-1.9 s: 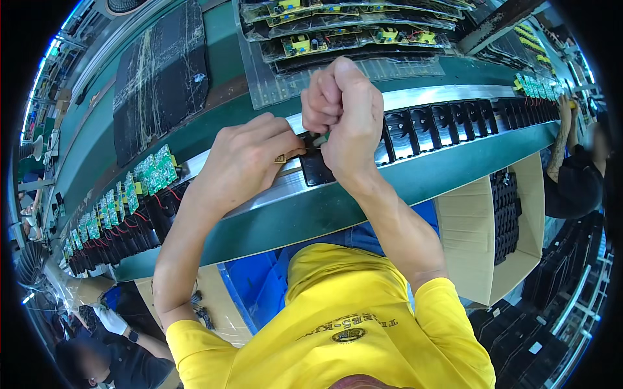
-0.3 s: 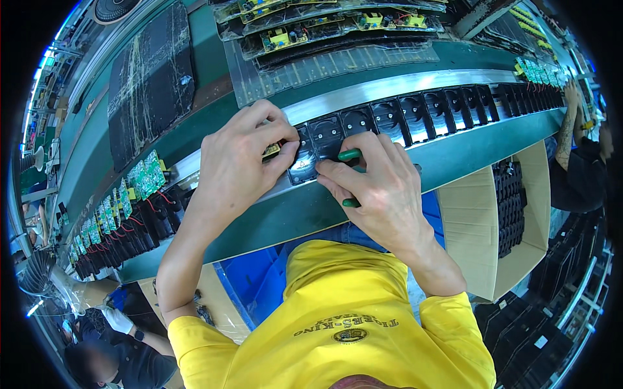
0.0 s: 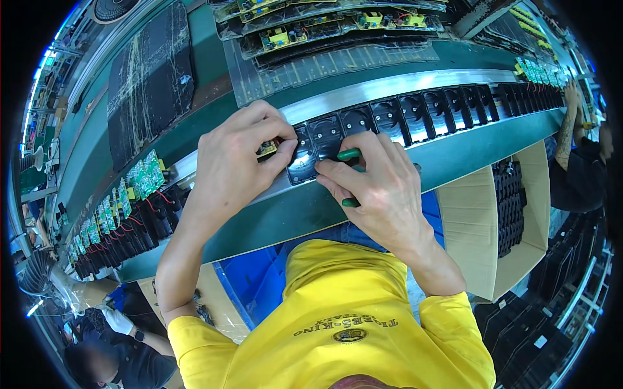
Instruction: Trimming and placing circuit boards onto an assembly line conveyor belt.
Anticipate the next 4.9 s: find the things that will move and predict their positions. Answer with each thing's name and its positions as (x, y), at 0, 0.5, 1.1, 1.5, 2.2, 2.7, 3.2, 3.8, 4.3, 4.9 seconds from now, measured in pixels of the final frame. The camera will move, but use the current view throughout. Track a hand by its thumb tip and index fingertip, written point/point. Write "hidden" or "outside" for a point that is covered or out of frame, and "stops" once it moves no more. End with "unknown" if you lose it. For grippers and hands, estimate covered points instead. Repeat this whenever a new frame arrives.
green-handled cutters: (352, 175) (353, 173) (324, 118) (305, 132) (333, 170) (494, 126) (487, 118) (501, 140) (460, 142) (434, 149)
wired circuit board: (268, 149) (282, 150) hidden hidden (283, 101) (185, 147) (167, 163) stops
wired circuit board: hidden hidden hidden hidden hidden hidden hidden outside (366, 139) (289, 159)
black plastic housing: (301, 158) (301, 158) (301, 158) (301, 158) (300, 153) (199, 191) (185, 207) stops
black plastic housing: (326, 139) (326, 139) (326, 139) (326, 139) (326, 139) (328, 143) (316, 148) stops
black plastic housing: (357, 123) (357, 123) (357, 123) (357, 123) (357, 123) (359, 134) (347, 134) stops
left hand: (283, 144)/(282, 144) (288, 144)/(288, 144) (290, 152)/(289, 147) (295, 147)/(292, 144) (282, 122)/(294, 97) (198, 189)/(207, 169) outside outside (347, 173)/(410, 66) (343, 155)/(336, 156)
right hand: (332, 174)/(328, 167) (336, 180)/(327, 167) (349, 49)/(301, 68) (321, 62)/(294, 80) (327, 180)/(318, 167) (473, 107)/(479, 101) (476, 105)/(482, 104) (464, 130)/(476, 105) (380, 179)/(376, 133) (382, 152)/(375, 137)

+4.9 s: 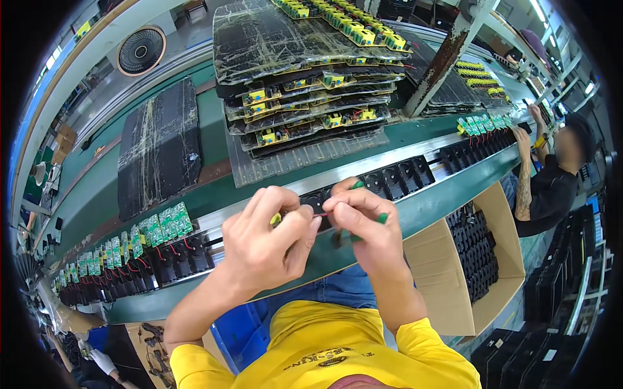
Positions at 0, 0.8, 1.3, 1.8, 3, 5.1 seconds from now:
green-handled cutters: (364, 209) (334, 234) (325, 236) (325, 236) (307, 196) (330, 234)
wired circuit board: (276, 221) (251, 215) (260, 211) (262, 212) hidden (281, 218)
left hand: (309, 219)/(304, 219) (275, 217)/(271, 215) (273, 214)/(271, 211) (273, 215)/(272, 211) (275, 220)/(282, 214) (285, 213)/(285, 211)
right hand: (332, 215)/(327, 206) (315, 240)/(313, 229) (309, 239)/(309, 231) (309, 239)/(309, 231) (323, 146)/(309, 163) (313, 237)/(313, 230)

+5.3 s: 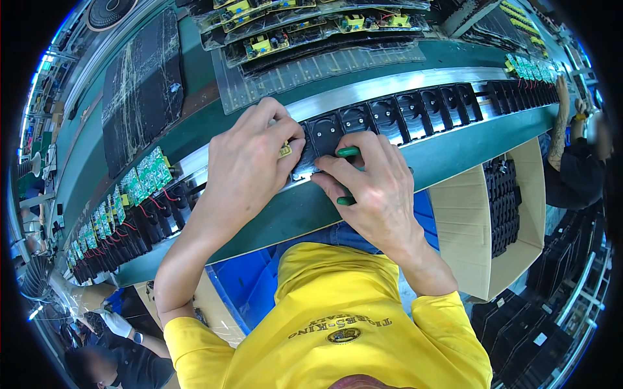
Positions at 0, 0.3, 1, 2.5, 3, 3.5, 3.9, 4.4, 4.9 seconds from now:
green-handled cutters: (348, 169) (360, 164) (311, 121) (446, 132) (475, 115) (470, 142) (471, 143) (437, 129) (422, 146)
wired circuit board: (284, 150) (282, 154) (287, 150) (223, 129) (177, 152) stops
wired circuit board: hidden hidden hidden hidden hidden outside outside (311, 123) (276, 176)
black plastic housing: (304, 156) (304, 156) (304, 156) (242, 184) (202, 196) (202, 196) (202, 196) hidden hidden
row of black plastic housings: (413, 114) (413, 114) (413, 114) (413, 114) (402, 118) stops
left hand: (289, 143)/(290, 139) (284, 146)/(282, 147) (289, 150)/(289, 146) (229, 177)/(246, 152) (182, 148)/(192, 120) unknown
right hand: (327, 175)/(326, 162) (310, 178)/(307, 139) (327, 55)/(293, 73) (414, 133)/(420, 117) (456, 106)/(461, 106) (448, 130)/(455, 120) (436, 136)/(446, 119) (358, 153)/(369, 97) (348, 193)/(360, 175)

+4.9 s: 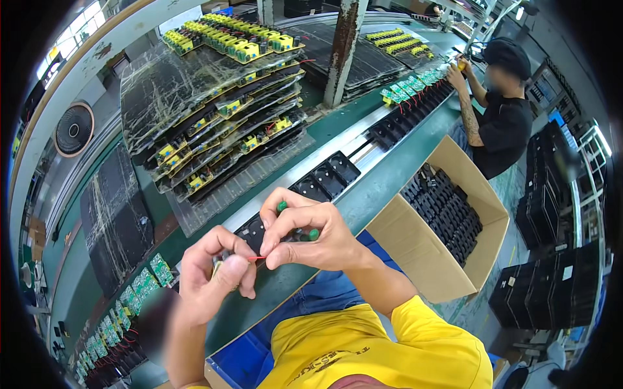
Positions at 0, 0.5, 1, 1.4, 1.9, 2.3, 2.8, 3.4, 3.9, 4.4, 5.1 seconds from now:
green-handled cutters: (297, 220) (297, 233) (283, 256) (283, 255) (284, 256) (261, 257) (286, 237) (247, 223) (251, 237) (254, 248) (278, 255)
wired circuit board: (220, 267) (208, 263) (209, 250) (213, 249) (213, 249) (202, 250) (217, 258) (228, 259) (222, 259) (208, 255) (226, 253)
left hand: (241, 264)/(247, 258) (228, 251)/(227, 253) (225, 250)/(221, 249) (227, 248)/(222, 246) (226, 250)/(223, 248) (216, 249)/(214, 247) (230, 255)/(233, 248) (230, 254)/(234, 251) (226, 256)/(230, 252) (219, 247)/(219, 240) (238, 246)/(237, 245)
right hand: (265, 265)/(264, 253) (272, 254)/(267, 242) (269, 264)/(263, 255) (269, 262)/(263, 255) (270, 265)/(264, 257) (262, 260)/(265, 258) (264, 244)/(248, 214) (249, 175)/(232, 194) (227, 190)/(230, 212) (260, 255)/(262, 252) (275, 260)/(265, 258)

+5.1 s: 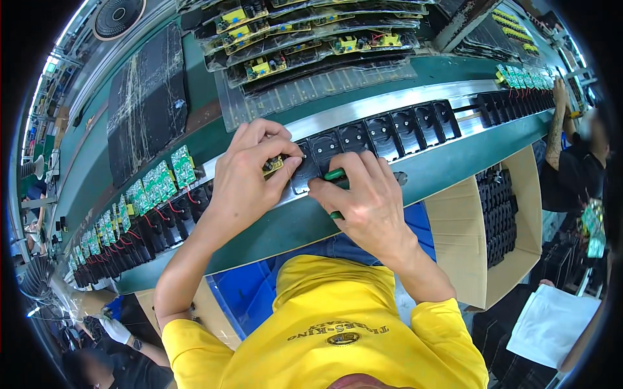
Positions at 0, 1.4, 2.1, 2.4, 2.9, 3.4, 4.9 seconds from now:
green-handled cutters: (336, 187) (328, 183) (295, 168) (299, 158) (316, 174) (358, 150) (331, 190)
wired circuit board: (274, 164) (284, 164) (260, 154) (270, 146) (276, 162) (290, 162) (288, 125)
left hand: (291, 161)/(291, 159) (293, 161)/(292, 158) (276, 156)/(275, 152) (278, 150)/(279, 143) (287, 162)/(283, 161) (294, 164)/(291, 164) (282, 157)/(289, 141)
right hand: (329, 191)/(319, 185) (325, 191)/(321, 188) (305, 184)/(313, 182) (303, 176)/(309, 172) (316, 187)/(319, 184) (369, 94)/(328, 96) (326, 194)/(314, 183)

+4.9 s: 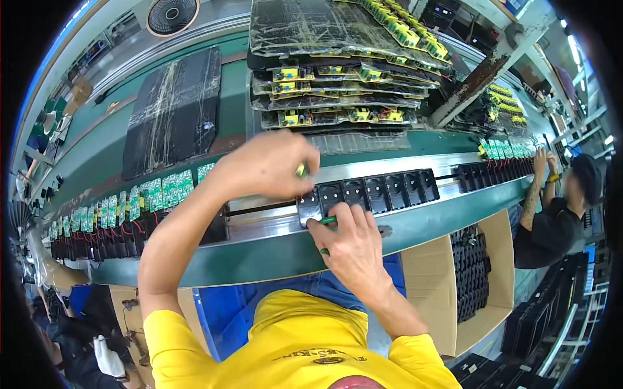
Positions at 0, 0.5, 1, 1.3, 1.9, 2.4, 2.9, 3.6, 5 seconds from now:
green-handled cutters: (327, 230) (435, 205) (434, 191) (442, 197) (454, 227) (426, 204) (418, 216) (425, 234) (349, 226)
wired circuit board: (302, 170) (255, 172) (225, 180) stops
wired circuit board: hidden hidden hidden hidden outside (386, 194) (363, 213) (352, 240) (289, 189)
black plastic housing: (309, 207) (259, 220) (236, 220) (236, 220) (236, 220) (236, 220) (236, 220) (236, 220) hidden
left hand: (292, 195)/(299, 184) (252, 214)/(267, 194) (233, 169)/(249, 144) (329, 20)/(328, 5) (334, 9)/(323, 3) (363, 196)/(408, 121) (357, 238)/(374, 182) (376, 244)/(378, 237) (298, 195)/(296, 191)
right hand: (322, 232)/(314, 221) (417, 195)/(421, 183) (421, 186)/(425, 188) (425, 188)/(429, 187) (435, 219)/(434, 212) (387, 200)/(392, 178) (380, 223)/(385, 210) (379, 237)/(387, 226) (330, 225)/(333, 216)

